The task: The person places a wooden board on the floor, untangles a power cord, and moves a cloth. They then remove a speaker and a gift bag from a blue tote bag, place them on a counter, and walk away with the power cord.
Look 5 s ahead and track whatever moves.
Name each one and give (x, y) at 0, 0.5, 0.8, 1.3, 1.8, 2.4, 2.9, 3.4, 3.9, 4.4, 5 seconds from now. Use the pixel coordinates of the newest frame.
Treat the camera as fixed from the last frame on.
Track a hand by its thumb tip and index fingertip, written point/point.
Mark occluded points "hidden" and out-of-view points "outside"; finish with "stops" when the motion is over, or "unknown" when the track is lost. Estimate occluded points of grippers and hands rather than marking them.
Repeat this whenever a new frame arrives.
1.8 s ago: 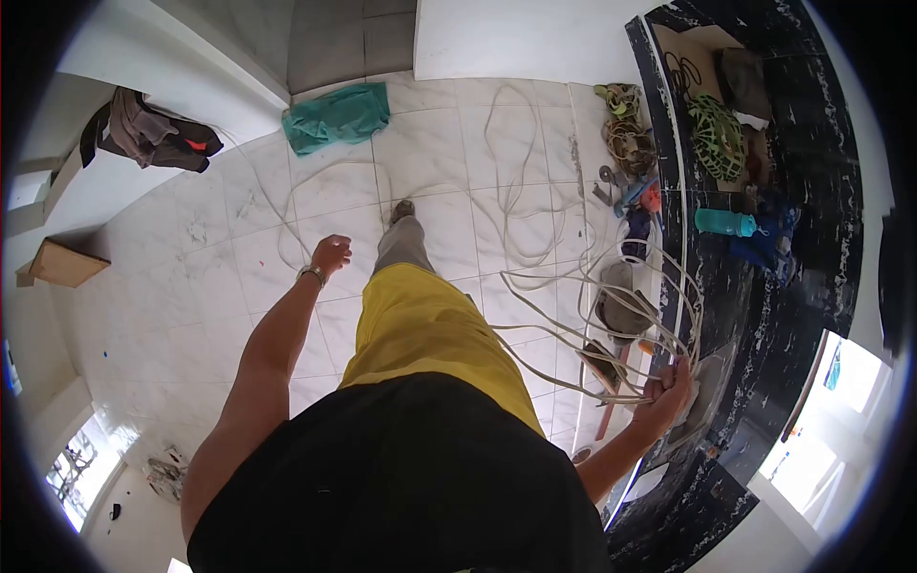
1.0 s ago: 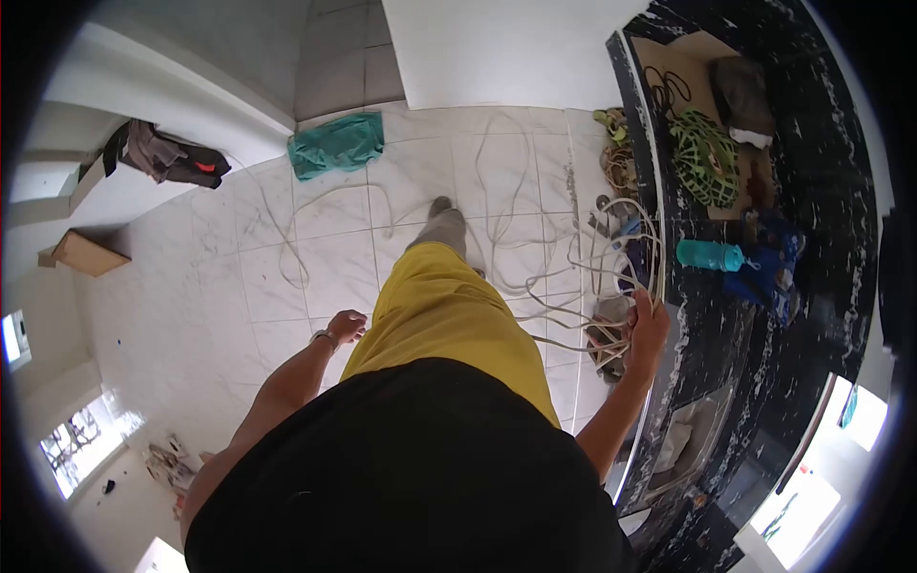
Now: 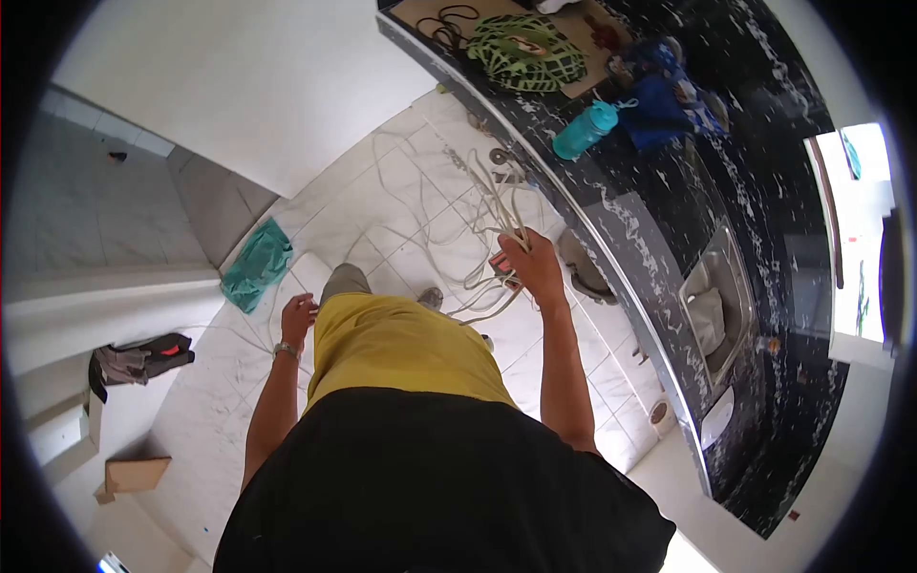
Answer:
white extension cord with outlet box: (494, 244) (488, 243) (434, 202) (419, 202) (427, 220) (439, 246) (471, 251) (485, 247) (535, 305) (566, 273) (639, 281)
left hand: (309, 303)/(312, 296) (301, 333)/(300, 323) (341, 226)/(350, 227) (413, 144)/(415, 146) (404, 164)/(406, 152) (486, 230)/(492, 214) (529, 206)/(544, 194) (499, 191)/(504, 188) (466, 223)/(468, 213) (500, 253)/(505, 242) (669, 314)/(674, 277)
right hand: (506, 237)/(508, 248) (497, 239)/(502, 248) (431, 207)/(440, 209) (442, 154)/(438, 144) (584, 263)/(591, 250) (530, 280)/(557, 242) (569, 319)/(569, 308) (528, 288)/(525, 275) (600, 314)/(598, 305) (692, 375)/(694, 369) (756, 356)/(756, 351)

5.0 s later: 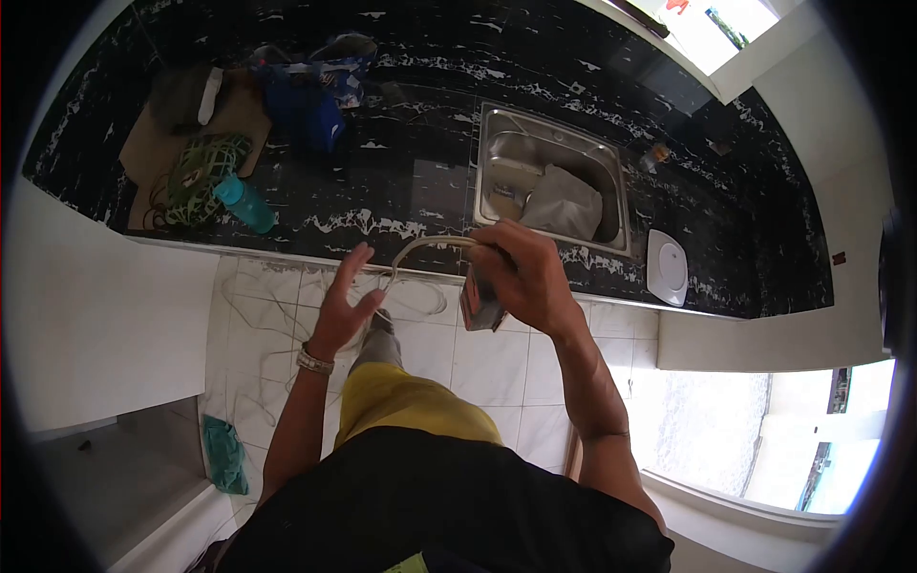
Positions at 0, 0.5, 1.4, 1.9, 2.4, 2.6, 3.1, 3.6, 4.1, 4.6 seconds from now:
white extension cord with outlet box: (437, 244) (553, 143) (648, 107) (648, 139) (564, 133) (571, 136) (584, 134) (584, 134) (584, 134) (564, 222)
left hand: (376, 296)/(359, 255) (360, 254)/(369, 260) (662, 8)/(651, 8) (638, 46)/(630, 49) (653, 63)/(648, 67) (629, 68)/(624, 67) (570, 127)/(564, 128) (469, 247)/(461, 245) (469, 299)/(455, 296) (500, 311)/(492, 311)
right hand: (482, 252)/(481, 242) (691, 66)/(683, 63) (724, 73)/(715, 73) (715, 89)/(709, 92) (657, 86)/(651, 92) (649, 90)/(643, 96) (661, 87)/(657, 91) (652, 18)/(652, 17) (656, 7)/(659, 14) (555, 271)/(554, 273)

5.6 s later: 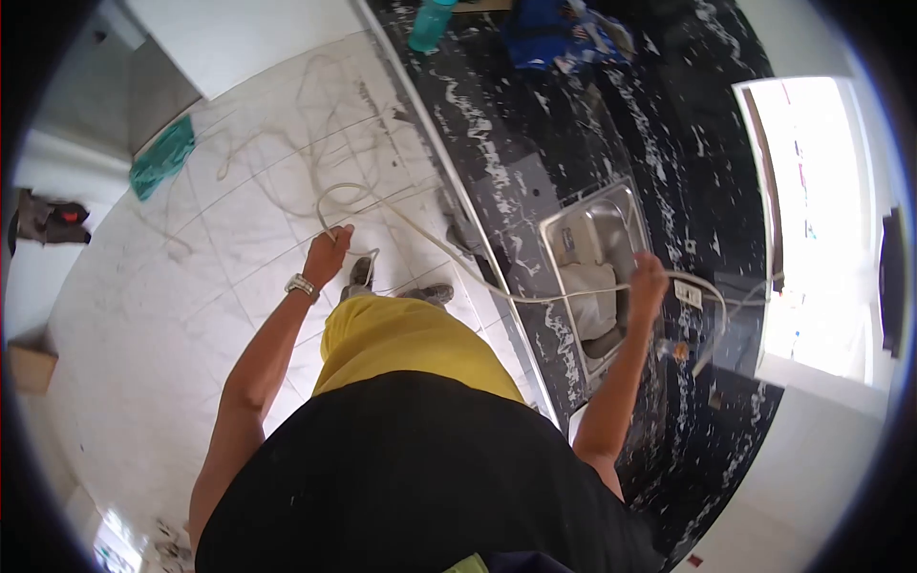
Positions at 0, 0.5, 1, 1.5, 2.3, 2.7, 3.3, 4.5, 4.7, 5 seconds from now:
white extension cord with outlet box: (509, 297) (710, 363) (752, 349) (766, 311) (700, 295) (739, 301) (775, 224) (789, 170) (783, 188) (763, 210)
left hand: (350, 229)/(345, 249) (558, 294)/(544, 279) (350, 239)/(334, 251) (604, 278)/(604, 262) (604, 306)/(597, 299) (649, 281)/(642, 275) (677, 249)/(669, 248) (695, 185)/(691, 170) (637, 201)/(630, 192) (588, 235)/(578, 233)
right hand: (646, 255)/(636, 257) (570, 304)/(563, 297) (775, 340)/(766, 332) (732, 235)/(724, 231) (640, 245)/(641, 245) (685, 238)/(673, 236) (818, 181)/(808, 187) (792, 197)/(790, 197) (787, 192)/(785, 190) (772, 177)/(772, 177)

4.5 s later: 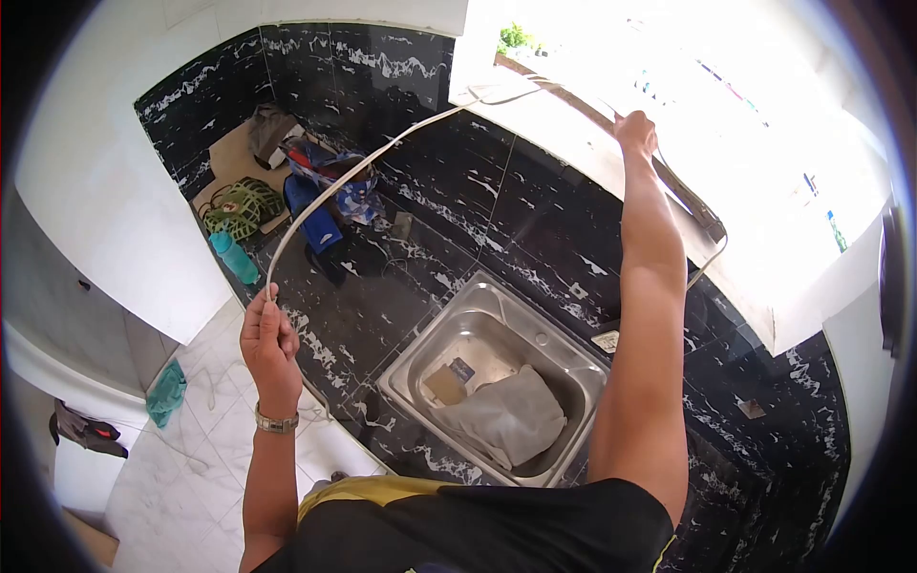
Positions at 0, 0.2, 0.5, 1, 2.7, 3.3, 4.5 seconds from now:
white extension cord with outlet box: (408, 132) (430, 160) (439, 206) (331, 279) (311, 283) stops
blue tote bag with yellow dinosaur: (312, 215) (312, 215) (312, 215) (312, 215) (293, 255) (350, 387) (349, 392)
left hand: (270, 308)/(278, 291) (304, 343)/(311, 335) (351, 383)/(350, 384) (285, 369)/(284, 361) (181, 329)/(181, 283) (288, 342)/(295, 340) (294, 397)/(305, 357)
right hand: (620, 117)/(623, 119) (609, 120)/(611, 121) (562, 131)/(568, 130) (458, 250)/(461, 241) (226, 248)/(233, 234) (310, 348)/(325, 349) (334, 367)/(325, 368)

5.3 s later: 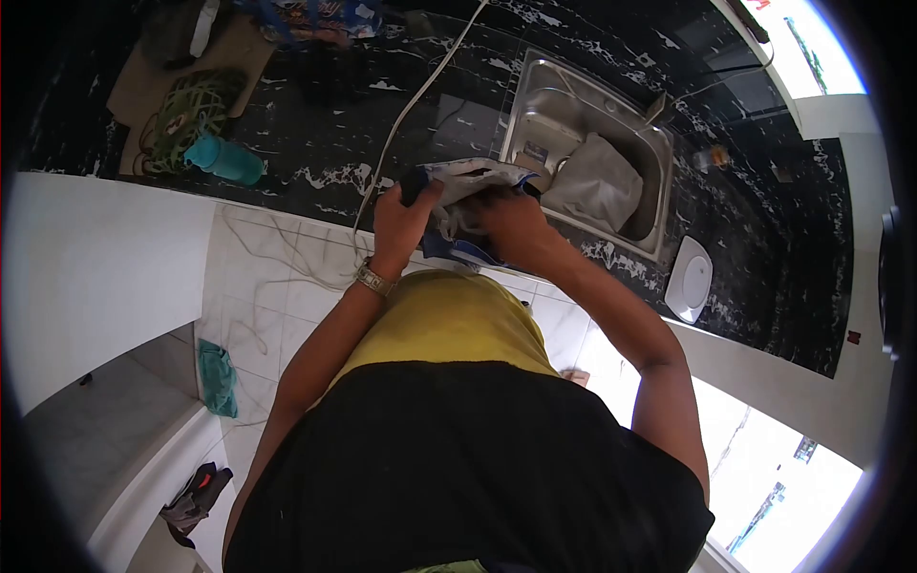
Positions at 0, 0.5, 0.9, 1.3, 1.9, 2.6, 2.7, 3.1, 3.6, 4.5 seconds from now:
blue tote bag with yellow dinosaur: (466, 215) (462, 211) (473, 197) (458, 205) (463, 203) (459, 208) (460, 211) (462, 206) (458, 203) (455, 207)
left hand: (440, 183)/(434, 195) (426, 184)/(401, 182) (451, 220)/(448, 210) (443, 217)/(429, 215) (446, 196)/(440, 187) (425, 202)/(426, 189) (431, 205)/(432, 191) (423, 200)/(420, 185) (421, 203)/(419, 188) (422, 224)/(418, 179)
right hand: (492, 225)/(476, 206) (470, 214)/(463, 209) (472, 198)/(466, 195) (465, 207)/(459, 193) (469, 202)/(468, 197) (478, 198)/(477, 193) (480, 203)/(475, 198) (520, 195)/(515, 192) (491, 183)/(489, 178) (455, 210)/(445, 208)

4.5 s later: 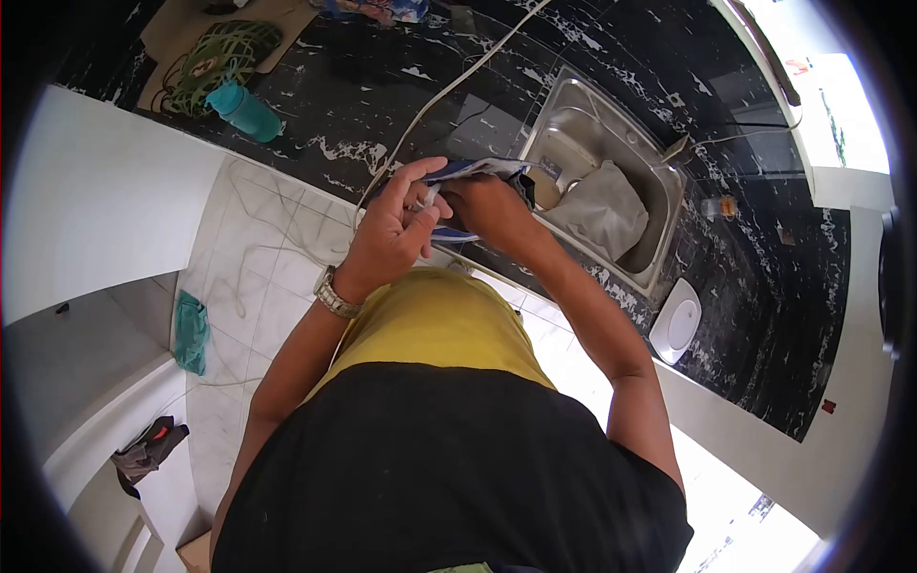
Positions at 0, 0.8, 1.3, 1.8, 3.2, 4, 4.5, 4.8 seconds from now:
blue tote bag with yellow dinosaur: (466, 201) (456, 199) (500, 184) (479, 198) (366, 4) (447, 25) (455, 6) (455, 6)
black portable speaker: hidden hidden hidden (588, 212) (615, 306) (596, 314) (544, 227) (513, 194)
left hand: (432, 209)/(437, 164) (395, 233)/(387, 186) (423, 174)/(419, 166) (421, 176)/(420, 166) (371, 5)/outside (465, 4)/outside (517, 250)/(556, 196) (502, 212)/(517, 169)
right hand: (464, 205)/(454, 201) (464, 200)/(452, 182) (518, 175)/(521, 135) (589, 226)/(602, 163) (627, 320)/(654, 288) (599, 326)/(630, 324) (544, 237)/(578, 216) (529, 194)/(551, 173)

